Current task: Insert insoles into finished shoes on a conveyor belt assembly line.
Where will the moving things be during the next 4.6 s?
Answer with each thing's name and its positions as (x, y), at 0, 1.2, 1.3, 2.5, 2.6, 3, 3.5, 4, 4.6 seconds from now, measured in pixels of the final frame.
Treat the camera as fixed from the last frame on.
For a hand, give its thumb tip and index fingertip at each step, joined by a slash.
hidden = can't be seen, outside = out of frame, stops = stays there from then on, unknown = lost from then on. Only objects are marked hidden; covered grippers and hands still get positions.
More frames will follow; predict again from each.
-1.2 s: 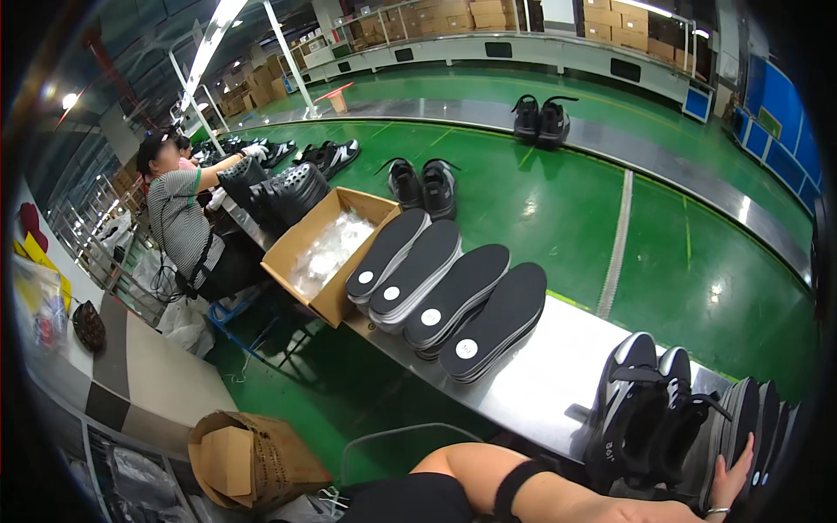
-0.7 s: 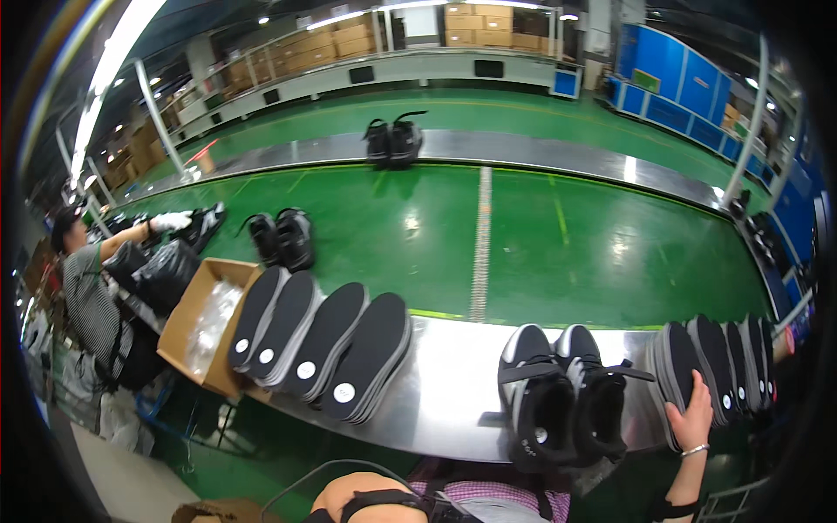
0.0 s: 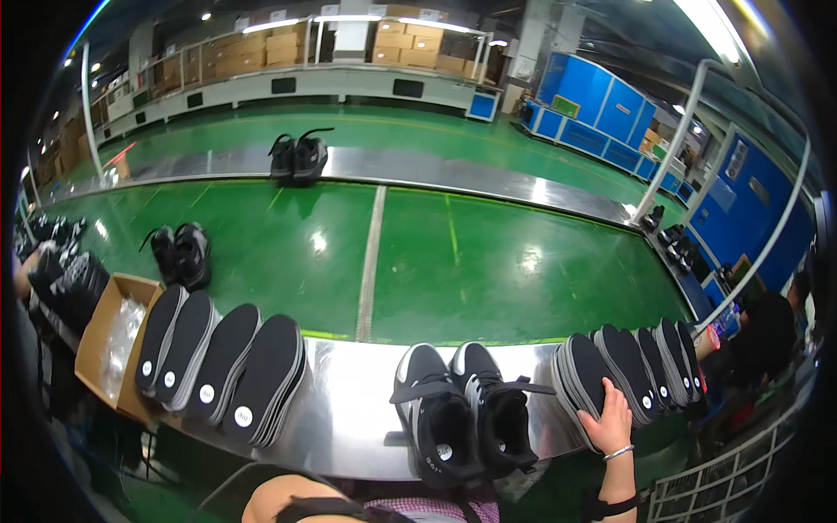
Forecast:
left hand: outside/(589, 520) outside outside outside outside outside unknown

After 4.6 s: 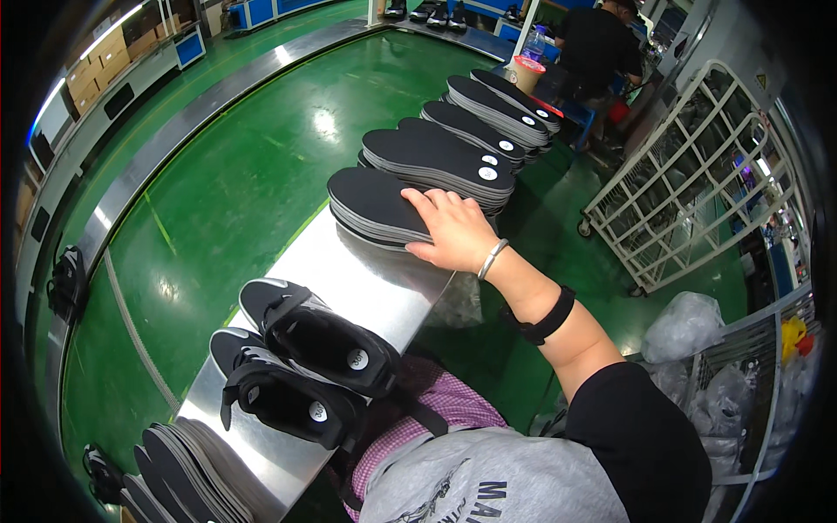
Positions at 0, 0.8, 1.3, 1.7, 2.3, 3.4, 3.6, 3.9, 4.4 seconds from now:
black and grey sneaker with strap: (281, 390) (281, 390) (281, 390) (282, 383) (274, 374) (271, 385) (270, 387) (269, 381) (267, 392)
right hand: (415, 245)/(410, 192) (406, 254)/(389, 185) (418, 239)/(389, 172) (388, 380)/(346, 366) (384, 349)/(354, 333) (374, 398)/(348, 380) (371, 393)/(348, 378) (372, 386)/(342, 373) (362, 403)/(314, 387)

